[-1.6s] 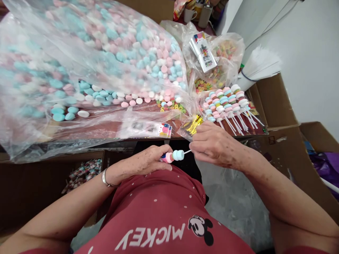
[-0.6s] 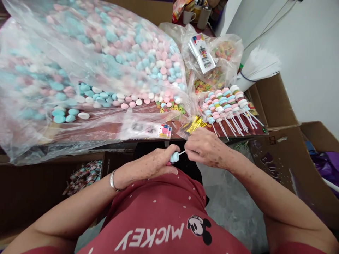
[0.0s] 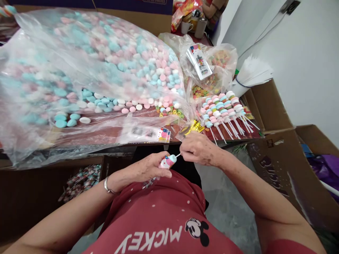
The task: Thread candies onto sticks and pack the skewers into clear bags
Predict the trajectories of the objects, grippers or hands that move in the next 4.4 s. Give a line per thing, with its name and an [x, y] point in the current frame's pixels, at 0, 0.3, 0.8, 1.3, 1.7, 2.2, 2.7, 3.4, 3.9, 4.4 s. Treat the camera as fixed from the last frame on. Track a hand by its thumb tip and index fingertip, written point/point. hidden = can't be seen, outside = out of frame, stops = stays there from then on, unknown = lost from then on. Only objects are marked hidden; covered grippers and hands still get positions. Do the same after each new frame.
pastel candy skewer with blue end: [167, 162] [168, 155] [168, 159] [167, 160] [167, 161] [163, 163] [169, 161] [164, 159] [167, 147] [156, 165]
small clear printed candy bag: [160, 168] [162, 159] [164, 162] [163, 163] [161, 165] [156, 169] [165, 162] [161, 164] [164, 151] [152, 169]
left hand: [174, 175]/[168, 167] [168, 167]/[162, 163] [172, 168]/[169, 163] [173, 175]/[166, 167] [169, 179]/[161, 169] [158, 191]/[155, 175] [172, 175]/[167, 166] [173, 144]/[169, 151] [166, 141]/[167, 148] [169, 158]/[163, 160]
right hand: [184, 149]/[189, 156] [191, 139]/[196, 147] [180, 149]/[185, 154] [178, 148]/[186, 154] [185, 143]/[191, 149] [181, 146]/[183, 149] [178, 152]/[184, 157] [177, 140]/[172, 123] [165, 150]/[170, 153] [165, 161]/[162, 152]

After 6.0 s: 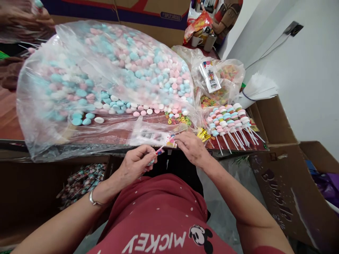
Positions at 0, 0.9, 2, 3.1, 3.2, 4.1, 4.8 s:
pastel candy skewer with blue end: [153, 158] [157, 169] [177, 167] [178, 161] [177, 162] [166, 175] [190, 134]
small clear printed candy bag: [151, 160] [155, 172] [175, 170] [175, 165] [175, 166] [161, 176] hidden
gold twist tie: hidden hidden [205, 131] [188, 149] [187, 149] hidden hidden
left hand: [158, 154]/[155, 159] [165, 159]/[161, 164] [183, 159]/[180, 162] [187, 151]/[180, 155] [185, 151]/[179, 152] [183, 177]/[183, 176] [183, 144]/[188, 148]
right hand: [175, 140]/[172, 143] [207, 134]/[207, 136] [209, 132]/[210, 130] [190, 151]/[185, 153] [190, 151]/[185, 154] [179, 175]/[179, 173] [192, 137]/[187, 142]

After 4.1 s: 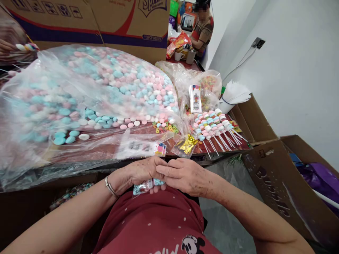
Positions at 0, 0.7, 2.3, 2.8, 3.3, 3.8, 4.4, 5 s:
pastel candy skewer with blue end: [153, 184] [173, 141] hidden hidden hidden hidden hidden hidden
small clear printed candy bag: [142, 147] [142, 147] [142, 145] [162, 159] [165, 173] [161, 181] [160, 174] [152, 170]
pastel candy skewer with pink end: hidden hidden hidden hidden hidden hidden [218, 124] [190, 153]
left hand: [170, 184]/[170, 182] [167, 151]/[172, 155] unknown
right hand: [165, 183]/[167, 181] [175, 143]/[172, 149] [160, 141]/[159, 145] [174, 161]/[168, 157] [174, 164]/[173, 170] [176, 165]/[174, 172] [221, 136]/[220, 138] [218, 155]/[211, 153]

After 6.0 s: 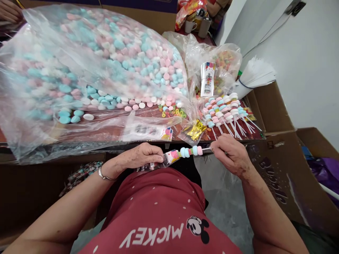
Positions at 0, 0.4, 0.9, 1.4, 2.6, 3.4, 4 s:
small clear printed candy bag: [157, 163] [152, 164] [157, 172] [157, 176] [148, 172] [128, 152] [143, 145]
pastel candy skewer with pink end: [185, 152] [181, 155] [175, 160] [174, 164] [157, 166] [135, 140] [150, 138]
left hand: [164, 160]/[160, 165] [162, 158]/[159, 162] [171, 170]/[169, 168] [178, 175]/[180, 168] [163, 179]/[166, 164] [142, 148]/[144, 141] [155, 148]/[153, 136]
right hand: [214, 145]/[213, 153] [210, 145]/[210, 153] [201, 148]/[202, 156] [200, 151]/[204, 160] [214, 47]/[213, 28] [209, 43]/[214, 31] [166, 123]/[167, 127]

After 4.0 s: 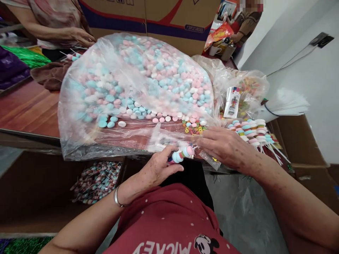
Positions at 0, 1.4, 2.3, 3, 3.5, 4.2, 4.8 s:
small clear printed candy bag: [169, 161] [186, 176] [183, 180] [185, 178] [177, 198] [184, 189] hidden
pastel candy skewer with pink end: [179, 156] [193, 172] [186, 177] [187, 174] [180, 195] [186, 186] hidden
left hand: [181, 167]/[179, 154] [197, 192]/[195, 167] [196, 169]/[191, 175] [193, 160]/[187, 169] [197, 188]/[193, 188] [204, 179]/[194, 186] [200, 185]/[199, 191]
right hand: [200, 147]/[197, 148] [207, 162]/[207, 166] [206, 156]/[198, 151] [187, 170]/[190, 169] [195, 189]/[190, 180] [208, 180]/[201, 169] [204, 181]/[205, 187]

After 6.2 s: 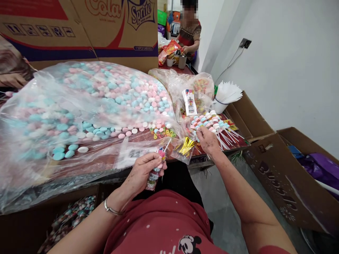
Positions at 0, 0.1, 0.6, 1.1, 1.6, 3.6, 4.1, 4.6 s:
small clear printed candy bag: [155, 174] [157, 171] [163, 169] [159, 172] [160, 174] hidden hidden [138, 144]
pastel candy skewer with pink end: [157, 169] [159, 168] [165, 166] [161, 169] [162, 171] hidden hidden [138, 142]
left hand: [165, 159]/[161, 166] [168, 158]/[164, 164] [175, 155]/[172, 161] [169, 160]/[165, 165] [170, 161]/[167, 167] unknown
right hand: [198, 131]/[197, 135] [196, 133]/[195, 136] [191, 139]/[188, 140] [195, 142]/[193, 144] [197, 138]/[196, 141] [188, 70]/[186, 66] [185, 77]/[186, 69] [190, 75]/[188, 66]

